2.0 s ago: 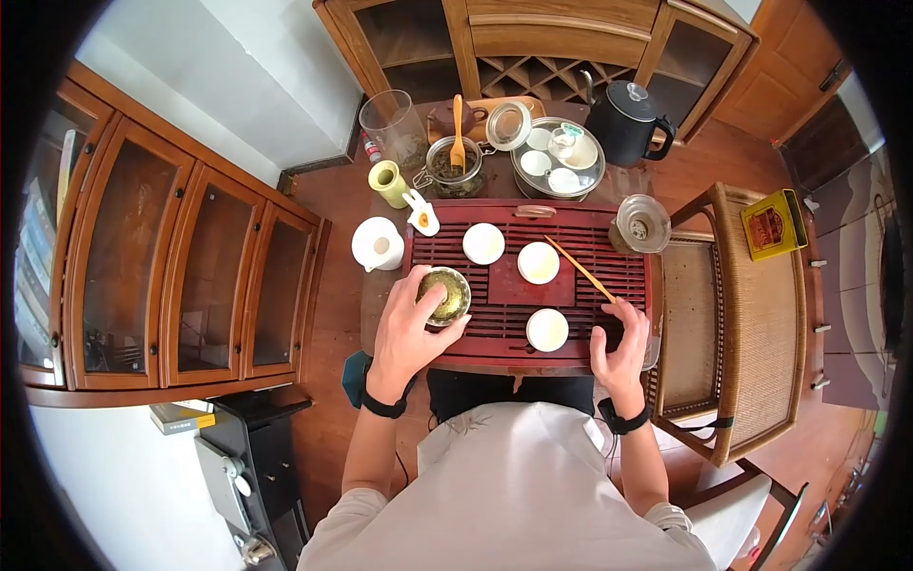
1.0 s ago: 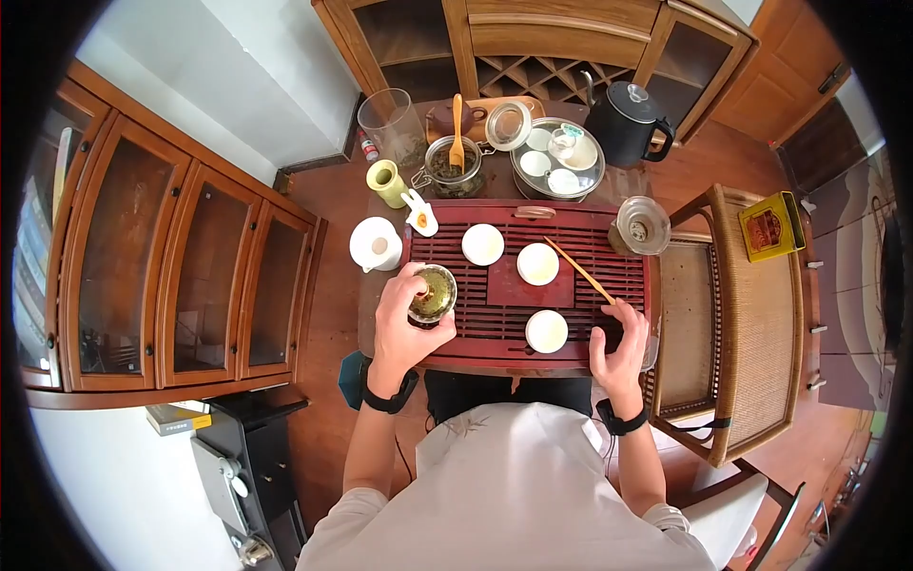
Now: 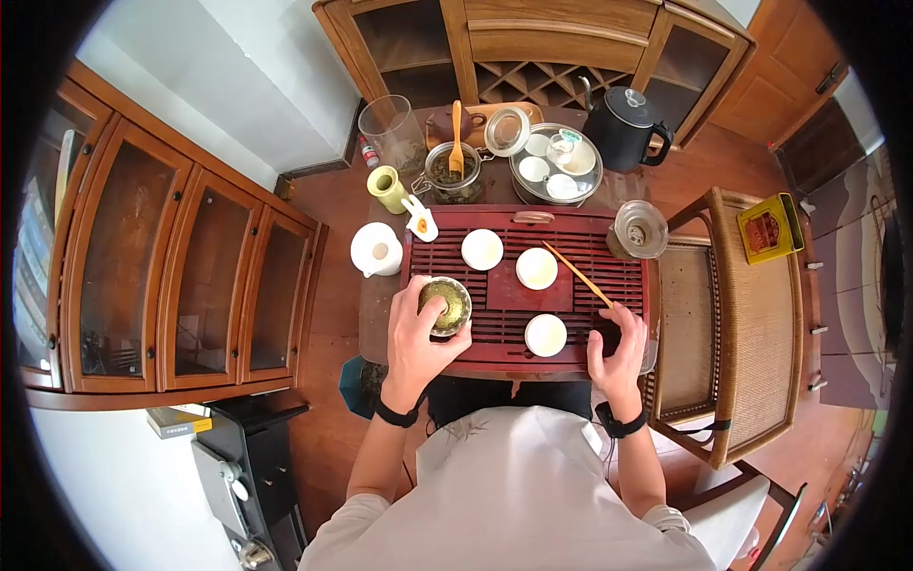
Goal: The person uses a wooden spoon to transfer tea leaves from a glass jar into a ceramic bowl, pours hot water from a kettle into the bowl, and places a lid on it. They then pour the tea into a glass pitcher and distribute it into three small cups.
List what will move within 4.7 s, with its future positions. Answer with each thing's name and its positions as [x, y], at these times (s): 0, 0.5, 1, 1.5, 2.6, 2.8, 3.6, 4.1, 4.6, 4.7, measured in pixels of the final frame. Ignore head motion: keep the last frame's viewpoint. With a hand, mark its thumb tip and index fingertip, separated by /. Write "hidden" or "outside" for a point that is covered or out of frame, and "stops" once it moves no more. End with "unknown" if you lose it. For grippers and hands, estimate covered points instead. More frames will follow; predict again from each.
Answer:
ceramic tea bowl: [444, 307] [429, 308] [429, 296] [443, 292] [426, 307] [425, 301] [445, 289] [457, 302] [446, 314] [443, 314]
glass lid with red knob: [442, 307] [428, 308] [426, 294] [440, 291] [423, 307] [422, 300] [442, 286] [457, 300] [445, 314] [442, 314]
left hand: [460, 324]/[444, 306] [447, 326]/[424, 309] [448, 315]/[423, 290] [460, 312]/[441, 283] [441, 324]/[418, 308] [439, 317]/[416, 298] [461, 306]/[442, 279] [475, 321]/[463, 297] [464, 330]/[446, 314] [462, 330]/[442, 313]

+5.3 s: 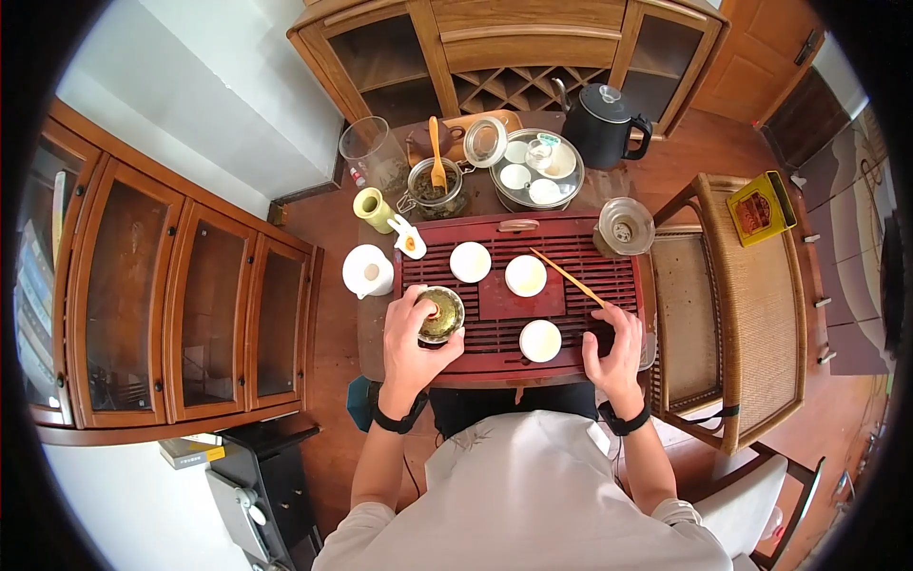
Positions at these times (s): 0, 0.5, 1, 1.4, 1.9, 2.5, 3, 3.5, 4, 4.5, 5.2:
ceramic tea bowl: [437, 314] [446, 328] [427, 330] [432, 316] [442, 329] [434, 317] [440, 332] [422, 320] [440, 325] [426, 330] [441, 326]
glass lid with red knob: [435, 313] [445, 328] [426, 330] [429, 315] [441, 329] [432, 315] [439, 332] [419, 318] [438, 324] [424, 330] [439, 326]
left hand: [455, 333]/[435, 308] [462, 343]/[448, 327] [448, 346]/[423, 332] [447, 332]/[424, 310] [457, 345]/[442, 327] [451, 335]/[430, 311] [458, 347]/[441, 332] [440, 336]/[416, 314] [458, 343]/[442, 319] [445, 349]/[420, 332] [459, 343]/[441, 321]

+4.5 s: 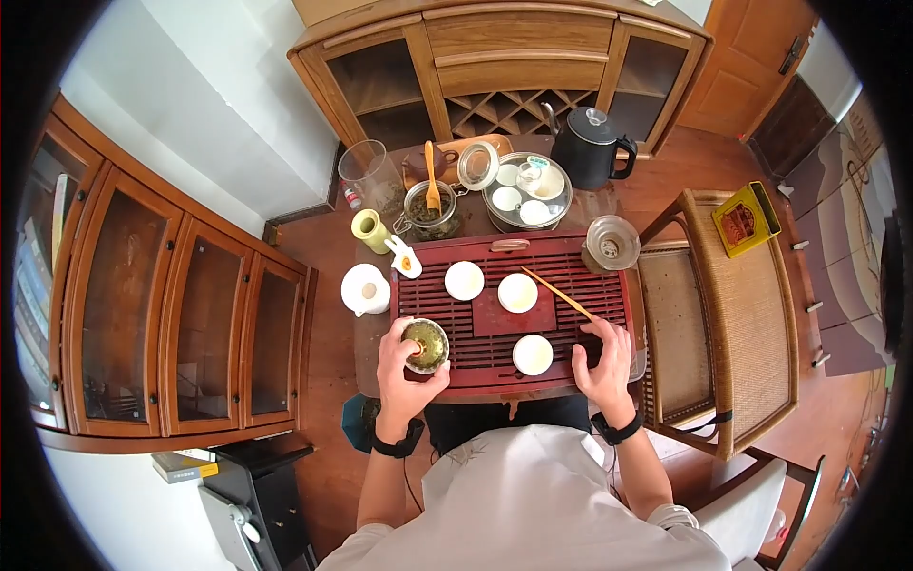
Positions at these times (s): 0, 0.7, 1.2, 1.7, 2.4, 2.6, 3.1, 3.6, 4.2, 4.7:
left hand: [441, 364]/[417, 347] [455, 358]/[438, 336] [445, 363]/[422, 342] [453, 357]/[433, 333] [440, 361]/[414, 344] [441, 356]/[413, 336] [453, 361]/[436, 341] [440, 360]/[414, 342] [455, 356]/[437, 331] [443, 370]/[423, 356]

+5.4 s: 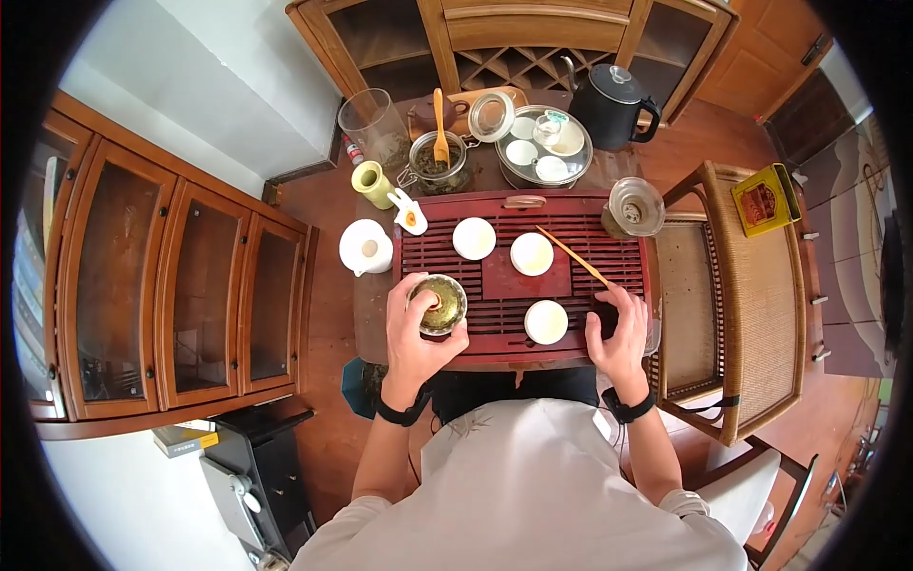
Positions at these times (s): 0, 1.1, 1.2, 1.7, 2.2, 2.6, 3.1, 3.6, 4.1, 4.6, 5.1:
ceramic tea bowl: [438, 305] [434, 304] [437, 305] [441, 321] [420, 310] [434, 301] [440, 316] [426, 308] [435, 305] [434, 317] [434, 313]
glass lid with red knob: [437, 304] [431, 303] [434, 303] [440, 321] [417, 309] [431, 300] [438, 316] [423, 308] [434, 304] [433, 317] [431, 313]
left hand: [455, 322]/[434, 297] [448, 322]/[427, 295] [452, 323]/[432, 296] [457, 338]/[441, 320] [437, 326]/[410, 306] [450, 321]/[429, 291] [458, 332]/[439, 311] [444, 327]/[419, 301] [454, 326]/[433, 296] [452, 336]/[431, 313] [452, 335]/[429, 307]

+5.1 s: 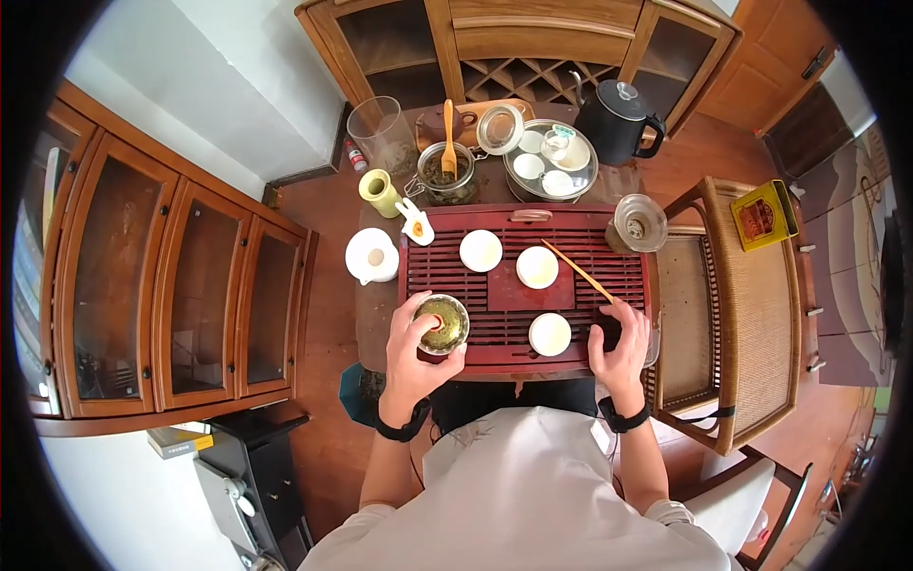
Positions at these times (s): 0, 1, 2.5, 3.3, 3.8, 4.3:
right hand: [598, 328]/[615, 302] [599, 327]/[616, 299] [598, 328]/[616, 302] [604, 332]/[614, 323] [609, 333]/[611, 343] [600, 328]/[608, 347]

